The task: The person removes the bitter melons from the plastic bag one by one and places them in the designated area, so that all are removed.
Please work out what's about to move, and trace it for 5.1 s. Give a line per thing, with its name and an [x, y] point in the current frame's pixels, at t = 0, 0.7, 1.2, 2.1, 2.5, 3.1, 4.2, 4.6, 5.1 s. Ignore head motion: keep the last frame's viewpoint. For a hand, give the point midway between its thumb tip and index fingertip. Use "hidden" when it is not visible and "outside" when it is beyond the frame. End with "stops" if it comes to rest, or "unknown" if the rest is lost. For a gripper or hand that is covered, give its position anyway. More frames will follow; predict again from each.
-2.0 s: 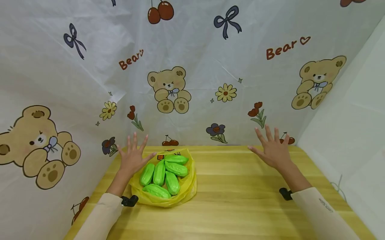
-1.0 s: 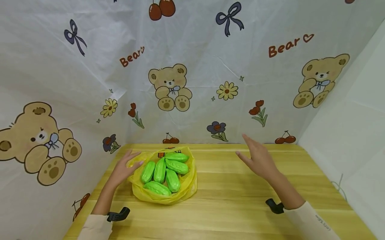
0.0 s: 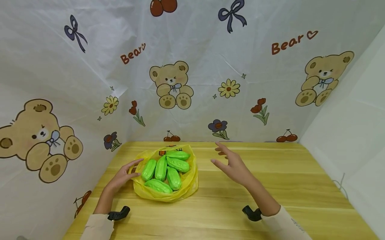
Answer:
green bitter melon: [174, 179] [174, 179] [174, 179] [174, 179] [173, 178] [173, 177] [175, 175] [177, 173] [181, 169]
right hand: [215, 152] [196, 160] [186, 167] [178, 176] [176, 178] [176, 181] [180, 177] [184, 173] [188, 168]

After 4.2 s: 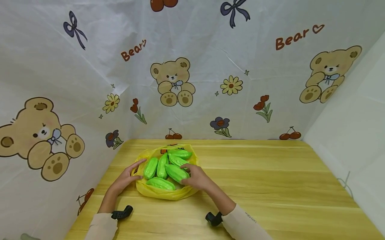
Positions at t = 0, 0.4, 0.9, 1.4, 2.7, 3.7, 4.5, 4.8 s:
green bitter melon: [177, 173] [179, 172] [182, 167] [186, 161] [204, 149] [216, 147] [221, 149] [222, 152]
right hand: [182, 175] [185, 171] [190, 167] [196, 160] [214, 148] [228, 145] [234, 150] [234, 152]

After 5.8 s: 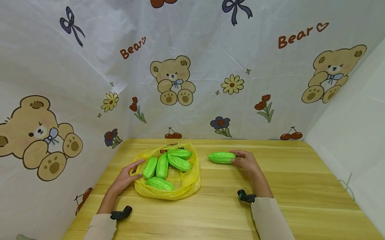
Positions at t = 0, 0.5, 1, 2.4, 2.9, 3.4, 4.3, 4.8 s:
right hand: [234, 156] [234, 156] [236, 154] [222, 146] [209, 150] [200, 155] [189, 161] [187, 163]

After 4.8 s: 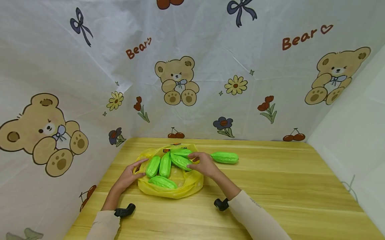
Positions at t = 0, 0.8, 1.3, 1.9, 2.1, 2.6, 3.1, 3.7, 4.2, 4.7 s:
green bitter melon: [182, 162] [182, 162] [183, 162] [182, 162] [182, 161] [184, 159] [186, 161] [191, 162] [200, 164] [207, 162]
right hand: [190, 163] [189, 165] [189, 164] [188, 164] [189, 163] [192, 162] [193, 163] [200, 165] [210, 166] [216, 164]

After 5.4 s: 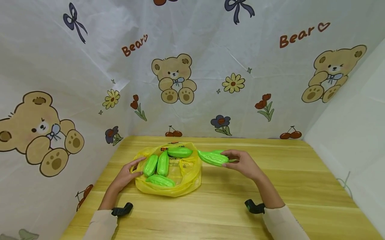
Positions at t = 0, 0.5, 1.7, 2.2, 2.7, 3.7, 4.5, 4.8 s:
green bitter melon: [214, 159] [220, 159] [226, 162] [227, 163] [227, 164] stops
right hand: [224, 160] [230, 161] [237, 163] [238, 164] [238, 164] [237, 164] [238, 163] [240, 159]

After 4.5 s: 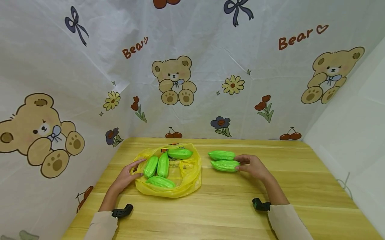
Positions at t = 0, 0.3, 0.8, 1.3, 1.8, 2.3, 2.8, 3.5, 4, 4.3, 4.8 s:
right hand: [238, 164] [240, 160] [237, 155] [229, 156] [219, 161] [211, 166] [200, 172] [180, 174] [172, 177] [169, 179] [167, 178]

